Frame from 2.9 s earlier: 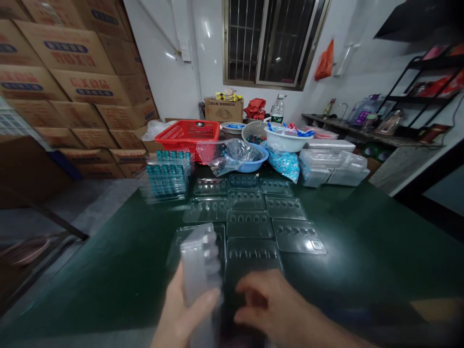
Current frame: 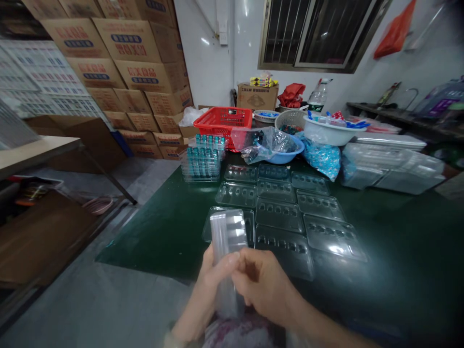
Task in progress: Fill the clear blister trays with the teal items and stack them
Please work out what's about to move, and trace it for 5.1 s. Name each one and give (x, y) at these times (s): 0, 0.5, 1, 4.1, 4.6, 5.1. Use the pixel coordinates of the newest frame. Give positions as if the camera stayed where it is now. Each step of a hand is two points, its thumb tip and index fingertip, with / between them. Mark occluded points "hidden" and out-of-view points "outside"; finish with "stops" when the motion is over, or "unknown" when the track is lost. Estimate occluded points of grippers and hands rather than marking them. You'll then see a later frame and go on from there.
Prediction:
stack of clear blister trays: (229, 259) (216, 264) hidden hidden hidden (328, 239)
clear blister tray: hidden hidden (227, 227) hidden hidden (294, 224)
clear blister tray: hidden hidden hidden (400, 191) (367, 188) (384, 192)
left hand: (237, 254)/(236, 244) (215, 261)/(216, 253) unknown
right hand: (233, 273)/(243, 284) (221, 279)/(230, 291) (237, 266)/(240, 275) (413, 215)/(397, 213) (372, 203)/(365, 198) (342, 268)/(333, 273)

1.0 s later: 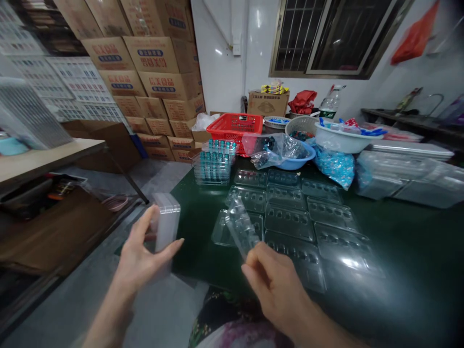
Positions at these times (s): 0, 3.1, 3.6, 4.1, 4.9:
stack of clear blister trays: hidden hidden hidden (343, 248) (323, 248)
clear blister tray: (241, 228) hidden hidden (307, 229) (307, 229)
clear blister tray: hidden (424, 202) (386, 198) (405, 203) (405, 203)
right hand: (249, 268)/(251, 277) (439, 230)/(420, 226) (392, 214)/(383, 208) (358, 279)/(348, 283) (448, 283)/(450, 292)

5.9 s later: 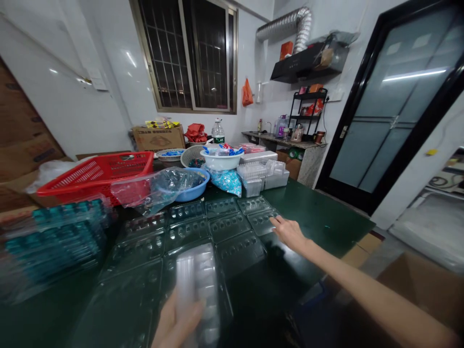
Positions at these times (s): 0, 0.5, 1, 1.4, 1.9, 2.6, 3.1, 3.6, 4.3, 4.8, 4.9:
stack of clear blister trays: (198, 295) (215, 313) (220, 305) (194, 288) (193, 299) (230, 311) (222, 322) (155, 311) (204, 306) (248, 293) (249, 293)
clear blister tray: hidden hidden hidden hidden hidden hidden hidden (267, 325) (256, 286) (271, 263) (271, 263)
left hand: (203, 292)/(195, 271) (222, 300)/(232, 286) (239, 297)/(233, 274) (199, 281)/(186, 268) (201, 295)/(190, 272) (240, 306)/(231, 277) (233, 310)/(233, 292) (155, 304)/(149, 284) (211, 299)/(197, 278) (252, 286)/(246, 266) (251, 284)/(245, 266)
right hand: (272, 232)/(269, 229) (217, 332)/(222, 341) (229, 317)/(233, 325) (316, 268)/(312, 274) (309, 253)/(304, 255) outside (222, 342)/outside outside (270, 324)/(272, 309) (255, 312)/(254, 320) (258, 305)/(256, 316)

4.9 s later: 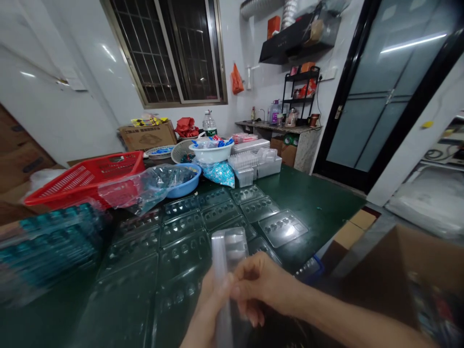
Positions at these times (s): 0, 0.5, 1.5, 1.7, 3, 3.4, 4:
left hand: (232, 270)/(231, 254) (236, 271)/(245, 263) (233, 271)/(250, 267) (234, 271)/(244, 262) unknown
right hand: (235, 290)/(238, 299) (242, 282)/(242, 292) (239, 286)/(242, 298) (238, 285)/(241, 298) (273, 193)/(272, 190) (279, 192)/(279, 188) (250, 220)/(249, 226)

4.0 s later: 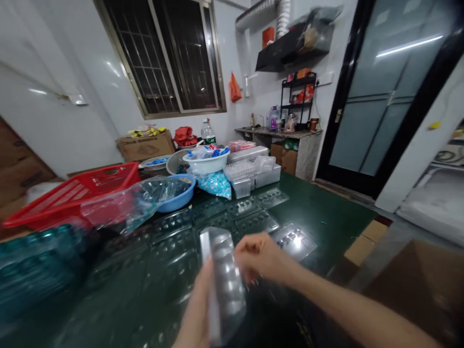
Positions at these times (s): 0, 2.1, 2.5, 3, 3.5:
stack of clear blister trays: hidden (201, 271) (209, 287) (221, 293) (245, 306)
clear blister tray: (294, 242) (294, 242) (288, 244) (282, 258) (282, 258)
right hand: (240, 248)/(240, 253) (300, 218)/(293, 214) (306, 232)/(306, 233) (276, 246)/(274, 241) (244, 327)/(248, 331)

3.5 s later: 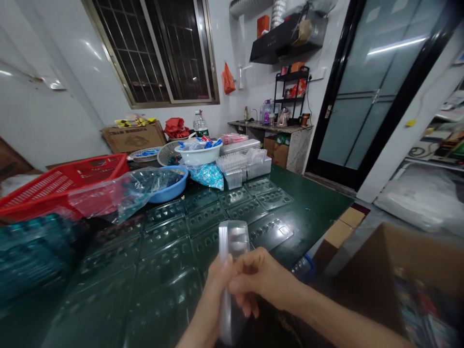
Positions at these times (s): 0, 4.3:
right hand: (233, 285)/(237, 291) (277, 224)/(274, 225)

